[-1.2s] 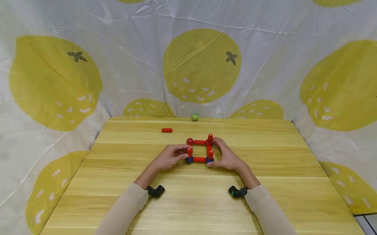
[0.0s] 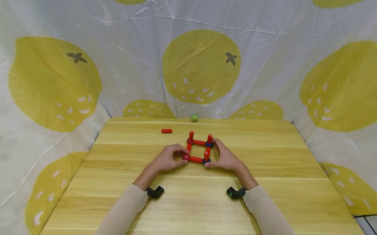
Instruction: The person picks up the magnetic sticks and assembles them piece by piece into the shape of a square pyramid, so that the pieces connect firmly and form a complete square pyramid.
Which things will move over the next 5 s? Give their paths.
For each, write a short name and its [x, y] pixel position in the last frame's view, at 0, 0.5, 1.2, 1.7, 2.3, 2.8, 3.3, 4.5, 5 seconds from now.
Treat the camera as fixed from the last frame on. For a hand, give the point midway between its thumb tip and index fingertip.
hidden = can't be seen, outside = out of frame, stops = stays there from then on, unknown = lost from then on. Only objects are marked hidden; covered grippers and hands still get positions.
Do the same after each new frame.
red magnetic stick: [167, 131] [167, 131] [172, 136] [182, 148] [188, 152] [188, 153] [188, 152] [192, 150] [192, 150]
left hand: [184, 159] [166, 133] [169, 136] [178, 146] [184, 151] [182, 153] [184, 153] [181, 143] [187, 143]
right hand: [204, 151] [206, 149] [203, 150] [203, 150] [203, 150] [205, 156] [202, 155] [207, 142] [202, 145]

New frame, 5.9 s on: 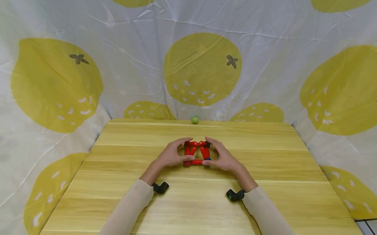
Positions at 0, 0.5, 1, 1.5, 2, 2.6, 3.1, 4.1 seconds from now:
green magnetic ball: [195, 120] [195, 120] [196, 120] [192, 122] [188, 127] [192, 137] [198, 143] [198, 146]
left hand: [189, 148] [188, 130] [192, 122] [189, 123] [187, 127] [190, 138] [196, 144] [194, 149]

